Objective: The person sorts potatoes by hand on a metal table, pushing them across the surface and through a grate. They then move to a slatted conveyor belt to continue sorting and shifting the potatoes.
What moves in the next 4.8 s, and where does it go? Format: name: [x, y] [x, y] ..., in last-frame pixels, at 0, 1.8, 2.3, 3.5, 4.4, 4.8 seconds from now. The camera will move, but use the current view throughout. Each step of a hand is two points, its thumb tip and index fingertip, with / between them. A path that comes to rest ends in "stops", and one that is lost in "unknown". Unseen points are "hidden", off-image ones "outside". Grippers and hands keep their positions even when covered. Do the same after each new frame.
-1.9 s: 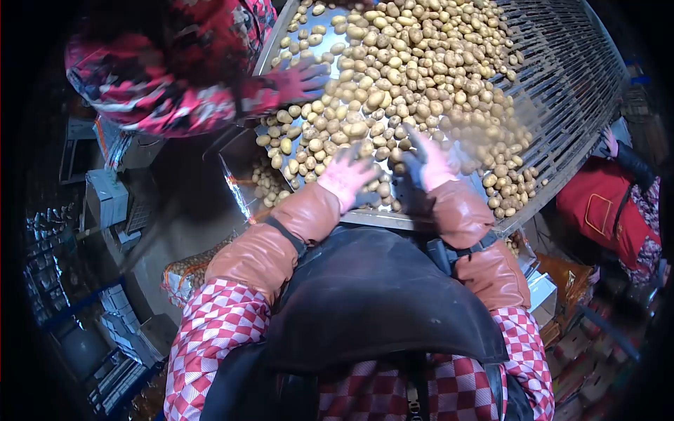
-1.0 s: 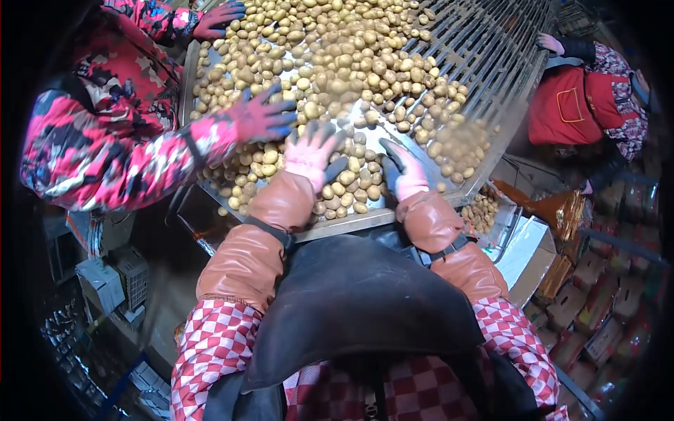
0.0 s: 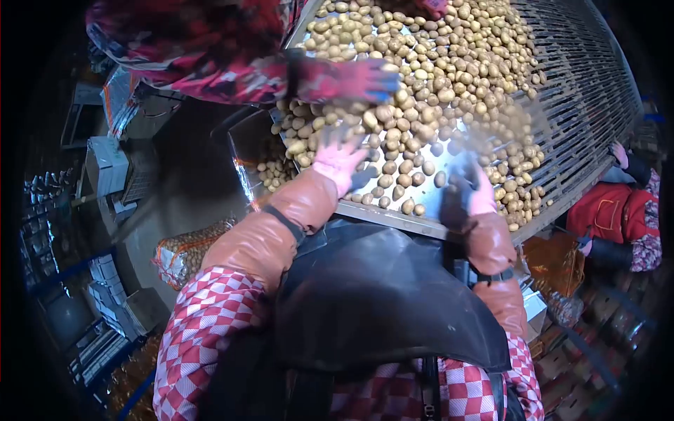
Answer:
pile of small potatoes: [427, 95] [420, 92] [415, 95] [415, 101] [413, 104] [403, 91]
left hand: [372, 172]/[374, 147] [347, 162]/[345, 136] [420, 159]/[421, 137] [329, 141]/[322, 129] [354, 145]/[349, 128] [387, 166]/[383, 146]
right hand: [454, 179]/[465, 157] [507, 140]/[508, 131] [497, 177]/[514, 175] [462, 128]/[485, 116] [479, 198]/[496, 191] [446, 156]/[456, 136]

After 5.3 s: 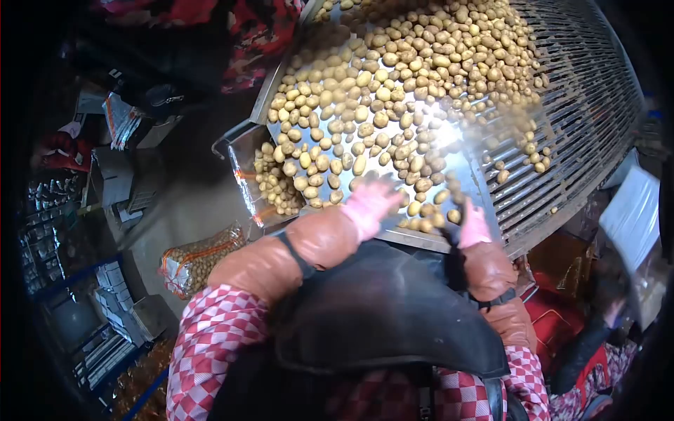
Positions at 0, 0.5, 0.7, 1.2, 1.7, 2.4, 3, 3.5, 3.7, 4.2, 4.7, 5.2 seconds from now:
pile of small potatoes: [405, 100] [405, 76] [417, 59] [411, 63] [382, 76] [415, 68] [423, 57] [430, 37] [429, 36] [428, 39] [427, 66] [427, 63]
left hand: [389, 217]/[403, 200] [354, 145]/[350, 130] [431, 125]/[433, 106] [384, 148]/[378, 133] [396, 217]/[411, 206] [350, 87]/[330, 70] [349, 176]/[337, 149] [350, 187]/[334, 161] [349, 185]/[335, 161] [349, 188]/[334, 164] [346, 186]/[334, 163] [343, 181]/[332, 160]
right hand: [441, 229]/[461, 194] [456, 193]/[463, 175] [461, 206]/[469, 191] [461, 206]/[468, 194] [465, 206]/[472, 189] [463, 205]/[469, 195] [460, 203]/[467, 192] [528, 123]/[537, 129] [471, 126]/[480, 112] [513, 60]/[529, 67] [425, 100]/[430, 86] [502, 119]/[510, 114]

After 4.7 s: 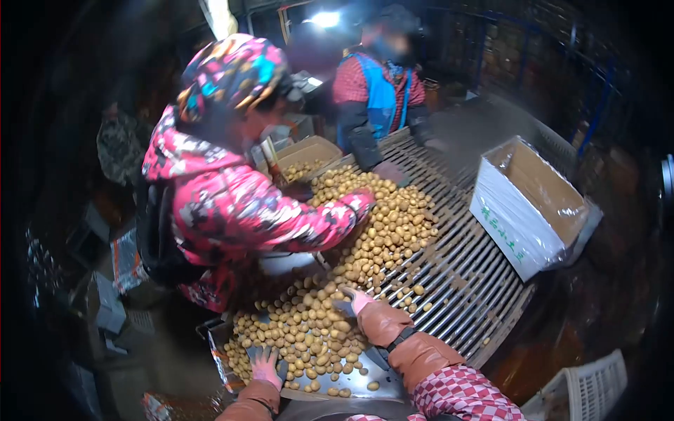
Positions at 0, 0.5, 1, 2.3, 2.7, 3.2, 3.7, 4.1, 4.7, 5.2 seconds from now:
pile of small potatoes: [342, 274] [340, 272] [329, 272] [328, 272] [328, 272] [328, 272] [328, 272] [328, 272] [328, 299] [318, 295]
right hand: [335, 304]/[344, 290] [401, 298]/[412, 290] [412, 295]/[413, 288] [432, 314]/[438, 302] [431, 312]/[436, 306] [428, 315]/[434, 308] [432, 311]/[433, 308] [391, 343]/[397, 335] [401, 319]/[402, 307] [335, 312]/[349, 300]

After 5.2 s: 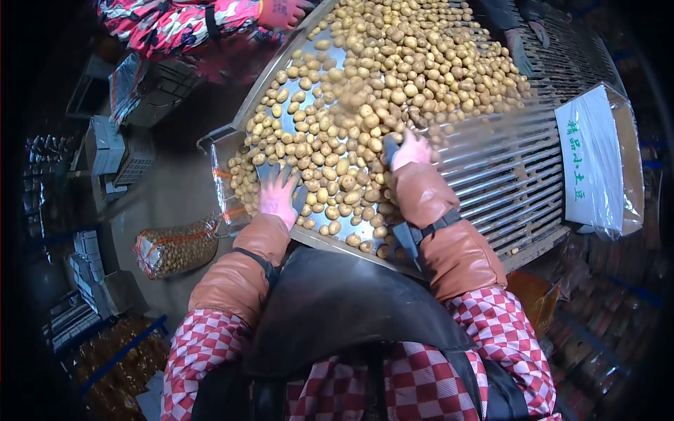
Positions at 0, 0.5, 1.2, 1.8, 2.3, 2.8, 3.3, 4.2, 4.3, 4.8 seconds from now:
pile of small potatoes: [369, 111] [370, 114] [359, 120] [383, 119] [377, 138] [370, 131] [371, 106] [372, 110] [379, 104] [390, 109]
small potato: hidden hidden hidden hidden hidden hidden hidden [457, 219] [462, 224] [444, 242]
left hand: [301, 193]/[301, 175] [366, 201]/[365, 174] [366, 235]/[370, 211] [364, 179]/[365, 164] [323, 170]/[316, 150] [318, 191]/[315, 175] [368, 157]/[365, 134] [348, 174]/[343, 156] [348, 144]/[340, 129] [399, 104]/[397, 94]
right hand: [388, 139]/[407, 130] [421, 179]/[430, 160] [383, 200]/[394, 172] [408, 225]/[424, 213] [436, 197]/[438, 188] [417, 128]/[415, 125] [414, 133]/[410, 129] [453, 217]/[456, 197] [472, 215]/[464, 211] [444, 244]/[449, 230]

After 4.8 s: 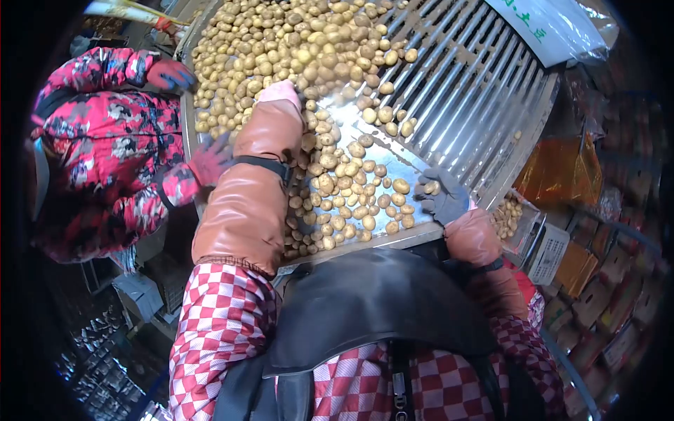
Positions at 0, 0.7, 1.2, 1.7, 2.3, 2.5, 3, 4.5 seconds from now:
pile of small potatoes: [305, 100] [333, 85] [297, 136] [282, 138] [262, 133] [267, 134] [283, 122] [286, 121]
small potato: [432, 187] [424, 209] hidden hidden hidden hidden hidden hidden
left hand: [299, 96]/[292, 89] [356, 128]/[344, 127] [371, 205]/[368, 188] [289, 229]/[276, 215] [344, 224]/[335, 201] [306, 213]/[290, 199] [313, 238]/[310, 212] [273, 212]/[259, 201]
right hand: [433, 190]/[429, 173] [423, 205]/[405, 188] [524, 205]/[523, 198] [423, 149]/[414, 124] [325, 177]/[306, 168] [363, 148]/[349, 128] [369, 199]/[360, 159] [377, 50]/[387, 30]

